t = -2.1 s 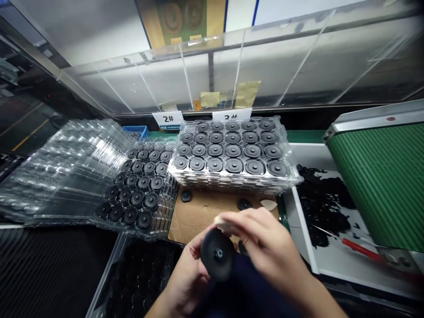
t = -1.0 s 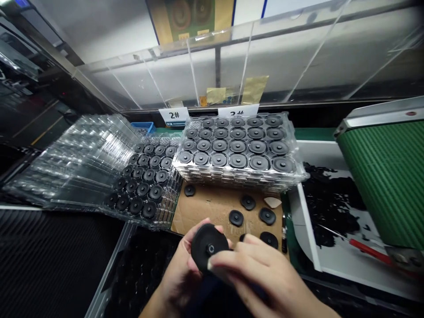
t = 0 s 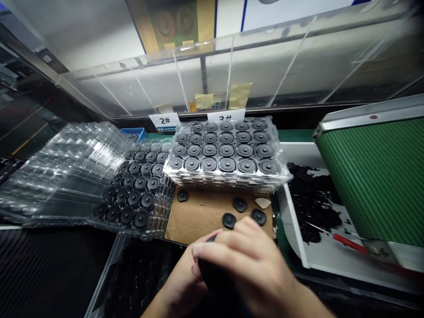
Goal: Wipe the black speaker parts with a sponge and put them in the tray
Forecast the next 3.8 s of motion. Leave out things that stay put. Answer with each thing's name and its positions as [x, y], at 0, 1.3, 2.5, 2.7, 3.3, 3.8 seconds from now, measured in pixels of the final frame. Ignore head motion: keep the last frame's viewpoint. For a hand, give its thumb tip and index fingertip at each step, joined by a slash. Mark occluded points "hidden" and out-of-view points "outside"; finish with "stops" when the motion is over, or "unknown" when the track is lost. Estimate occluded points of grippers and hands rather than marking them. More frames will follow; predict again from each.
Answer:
black speaker part: [213, 268] [209, 254] [211, 259] [211, 259] [210, 257] [205, 259]
left hand: [216, 266]/[224, 238] [200, 217]/[230, 250] [208, 229]/[226, 268] [208, 229]/[226, 267] [206, 229]/[229, 271] [202, 227]/[225, 265]
right hand: [233, 267]/[206, 257] [230, 280]/[218, 229] [215, 282]/[210, 237] [215, 282]/[210, 238] [215, 276]/[210, 240] [210, 279]/[205, 238]

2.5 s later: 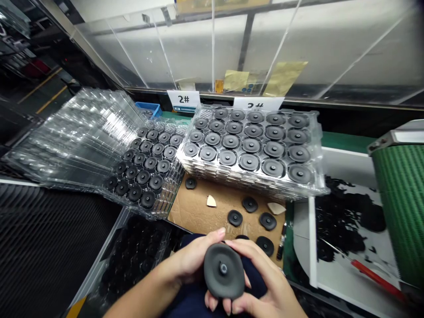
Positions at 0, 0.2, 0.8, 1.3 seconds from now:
right hand: [232, 306]/[228, 248] [232, 306]/[228, 248] [230, 294]/[225, 248] [222, 293]/[222, 246]

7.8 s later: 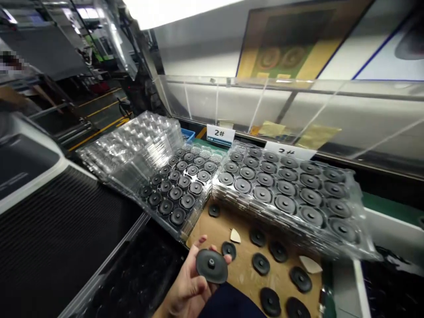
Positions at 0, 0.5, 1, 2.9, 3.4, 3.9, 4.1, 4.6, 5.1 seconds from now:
black speaker part: [211, 265] [213, 222] [240, 252] [214, 204] [216, 153] stops
black speaker part: [229, 250] [229, 250] [229, 250] [229, 250] [229, 250] [229, 250] [228, 249] [234, 263] [220, 248]
left hand: [200, 283]/[203, 238] [209, 221]/[212, 201] [242, 269]/[239, 218] [215, 200]/[216, 208] [216, 149]/[215, 146] [204, 183]/[206, 181] [211, 226]/[218, 224] [238, 284]/[237, 252] [229, 249]/[222, 225]

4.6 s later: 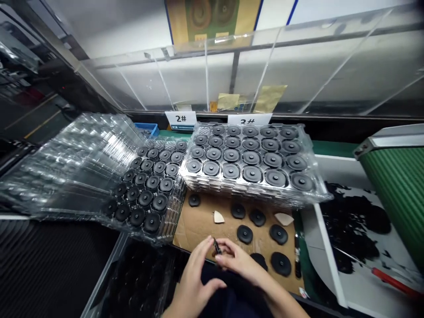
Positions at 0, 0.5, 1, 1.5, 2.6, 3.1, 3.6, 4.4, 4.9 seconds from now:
cream wedge sponge: [219, 217] [218, 218] [218, 238] [237, 220] [221, 247] [243, 248] [205, 251] [216, 257] [252, 268]
black speaker part: [217, 249] [193, 245] [196, 215] [218, 227] [227, 230] [232, 249] [235, 274] [230, 240] [231, 250]
left hand: [216, 277]/[211, 244] [187, 255]/[187, 224] [183, 210]/[190, 196] [212, 222]/[214, 209] [239, 241]/[227, 216] [233, 252]/[230, 223] [249, 253]/[252, 237] [238, 252]/[233, 224] [239, 256]/[231, 221]
right hand: [211, 252]/[211, 244] [213, 220]/[213, 220] [210, 226]/[210, 226] [240, 218]/[233, 209] [251, 242]/[237, 227] [259, 242]/[245, 233] [250, 247]/[224, 242] [252, 257]/[233, 239] [272, 262]/[256, 249]

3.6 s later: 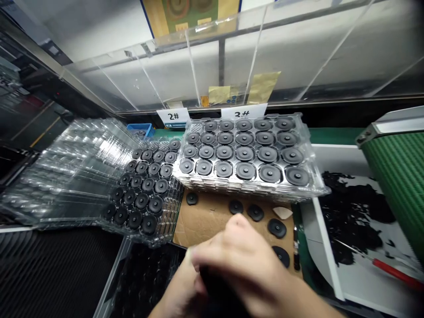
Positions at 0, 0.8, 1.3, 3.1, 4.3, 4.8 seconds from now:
cream wedge sponge: [192, 256] [206, 267] [240, 272] outside [245, 253] [199, 304]
black speaker part: [215, 283] [216, 247] [212, 259] hidden [214, 272] [214, 275]
left hand: [218, 270]/[231, 246] [211, 266]/[215, 231] [206, 275]/[211, 230] unknown
right hand: [218, 266]/[196, 257] [225, 271]/[205, 253] [250, 272]/[233, 260] outside/[229, 304] [247, 249]/[236, 238] [228, 305]/[207, 299]

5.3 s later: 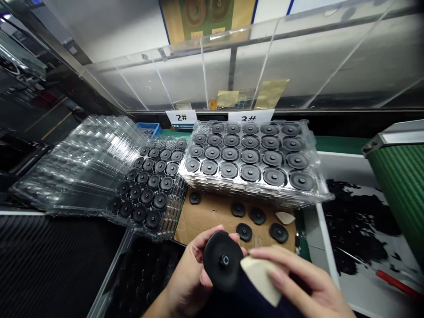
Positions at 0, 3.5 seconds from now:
cream wedge sponge: [261, 278] [220, 233]
black speaker part: [223, 261] [194, 242]
left hand: [211, 284]/[220, 229] [176, 241]/[193, 220]
right hand: [268, 262]/[256, 249] [219, 232]/[219, 227]

